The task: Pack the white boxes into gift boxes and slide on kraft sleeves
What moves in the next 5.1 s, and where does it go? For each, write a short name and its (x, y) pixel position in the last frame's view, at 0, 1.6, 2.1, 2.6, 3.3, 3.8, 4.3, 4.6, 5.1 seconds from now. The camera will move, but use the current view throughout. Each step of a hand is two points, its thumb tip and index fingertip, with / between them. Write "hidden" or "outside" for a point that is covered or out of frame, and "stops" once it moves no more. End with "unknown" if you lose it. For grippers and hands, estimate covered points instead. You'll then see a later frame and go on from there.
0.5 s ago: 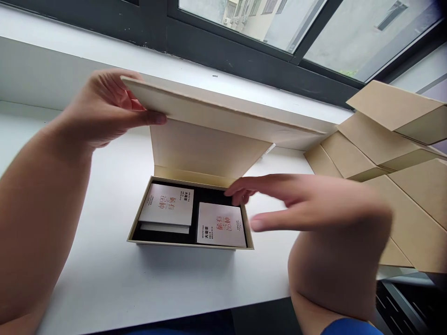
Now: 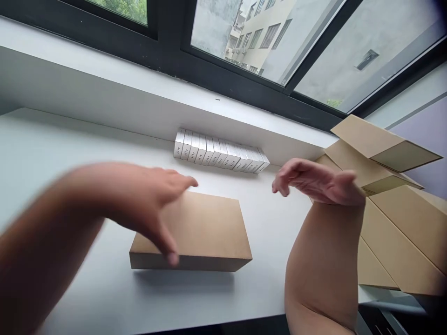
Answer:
kraft gift box: hidden (443, 223) hidden hidden (246, 250) (245, 253) hidden (229, 240) (227, 232)
left hand: (185, 214)/(185, 181) (184, 153)/(184, 140) (182, 150)/(181, 140) (184, 148)/(173, 127) (225, 184)/(222, 168) (215, 180)/(197, 190) (235, 166)/(230, 136) (188, 146)/(178, 128) (182, 151)/(180, 139)

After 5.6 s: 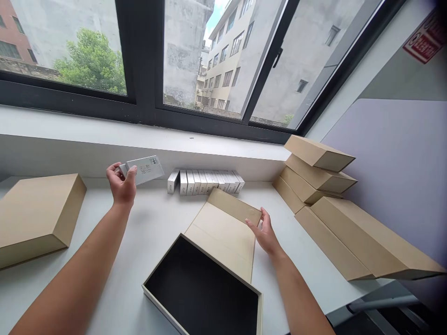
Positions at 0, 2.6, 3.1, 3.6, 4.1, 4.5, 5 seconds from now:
kraft gift box: (210, 265) (210, 282) stops
pair of small white boxes: (143, 169) (195, 281) (182, 278) (183, 273) (198, 295) (187, 295) (168, 267)
pair of small white boxes: hidden (251, 241) (249, 241) (252, 242) (246, 233) (242, 226) (278, 215)
left hand: (134, 168)/(122, 165) (185, 261)/(198, 285) (189, 252)/(188, 245) (170, 247)/(161, 257) (207, 331)/(219, 286) outside/(204, 269) (194, 312)/(187, 308)
right hand: (247, 219)/(261, 207) (249, 222)/(263, 211) (249, 221)/(263, 210) (286, 240)/(262, 207) (255, 227)/(259, 212) (247, 242)/(249, 218) (260, 219)/(270, 212)

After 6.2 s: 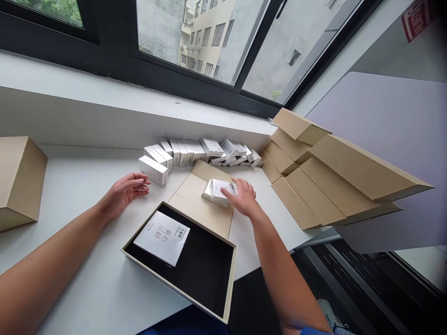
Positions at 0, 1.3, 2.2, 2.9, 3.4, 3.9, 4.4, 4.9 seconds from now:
kraft gift box: (192, 240) (192, 240) (192, 240) (192, 238) (196, 232) (196, 236) (197, 231) (211, 215)
pair of small white boxes: (220, 193) (258, 243) (253, 214) (213, 260) (212, 263) (218, 237) stops
left hand: (145, 179)/(146, 178) (159, 196)/(159, 195) (162, 204)/(168, 201) (169, 209)/(152, 219) (169, 209)/(151, 216) (167, 202)/(156, 212) (165, 201)/(162, 206) (165, 203)/(165, 202)
right hand: (222, 189)/(230, 178) (275, 241)/(242, 215) (257, 226)/(247, 210) (225, 281)/(215, 254) (200, 297)/(201, 256) (249, 174)/(243, 176) (217, 172)/(221, 170) (244, 166)/(252, 167)

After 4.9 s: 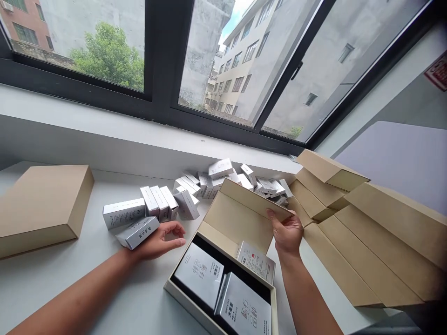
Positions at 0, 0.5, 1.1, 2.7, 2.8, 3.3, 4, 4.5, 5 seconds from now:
small white box: (256, 262) (244, 247) (256, 250) (267, 243) (269, 244) (274, 244) stops
small white box: (138, 233) (138, 233) (138, 233) (138, 228) (136, 228) (136, 231) (107, 236) (114, 194) (114, 194)
small white box: (124, 213) (124, 213) (124, 213) (124, 213) (124, 213) (124, 213) (115, 207) (105, 177) (105, 177)
left hand: (185, 239)/(184, 237) (184, 229)/(185, 236) (185, 239)/(187, 231) (187, 232)/(185, 207) (185, 230)/(181, 206) (186, 238)/(194, 230) (154, 250)/(138, 259) (158, 215)/(148, 202) (167, 217)/(159, 220)
right hand: (268, 208)/(277, 209) (238, 252)/(238, 226) (255, 238)/(257, 237) (258, 245)/(269, 232) (260, 245)/(272, 231) (269, 245)/(279, 235) stops

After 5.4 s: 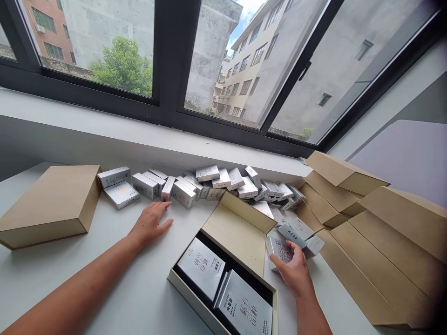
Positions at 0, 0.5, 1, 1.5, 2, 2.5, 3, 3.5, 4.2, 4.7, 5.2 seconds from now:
small white box: (279, 248) (279, 249) (279, 249) (279, 249) (279, 250) (279, 249) (278, 249) (279, 248) (279, 249) (279, 247) (272, 184)
left hand: (170, 219)/(171, 205) (170, 218)/(166, 198) (172, 220)/(169, 200) (172, 219)/(172, 205) (173, 219)/(173, 206) (173, 219)/(172, 205) (173, 218)/(173, 204) (178, 210)/(177, 201) (175, 209)/(175, 194) (177, 211)/(175, 200) (177, 213)/(177, 202)
right hand: (272, 252)/(285, 241) (272, 252)/(286, 242) (271, 251)/(290, 242) (271, 252)/(290, 243) (272, 252)/(290, 242) (271, 252)/(290, 242) (271, 252)/(290, 242) (271, 252)/(289, 242) (270, 251)/(290, 242) (279, 248)/(287, 239) (261, 190)/(276, 176)

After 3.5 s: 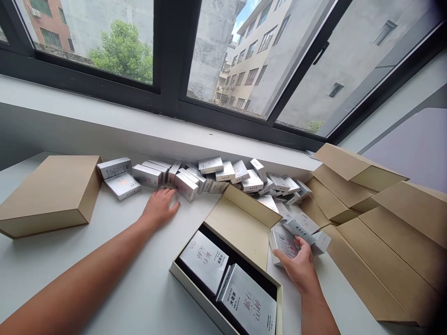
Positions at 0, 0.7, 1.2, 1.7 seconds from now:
small white box: (283, 242) (283, 243) (284, 241) (279, 177)
right hand: (274, 245)/(294, 237) (274, 245)/(294, 236) (283, 242)/(292, 234) (267, 183)/(284, 168)

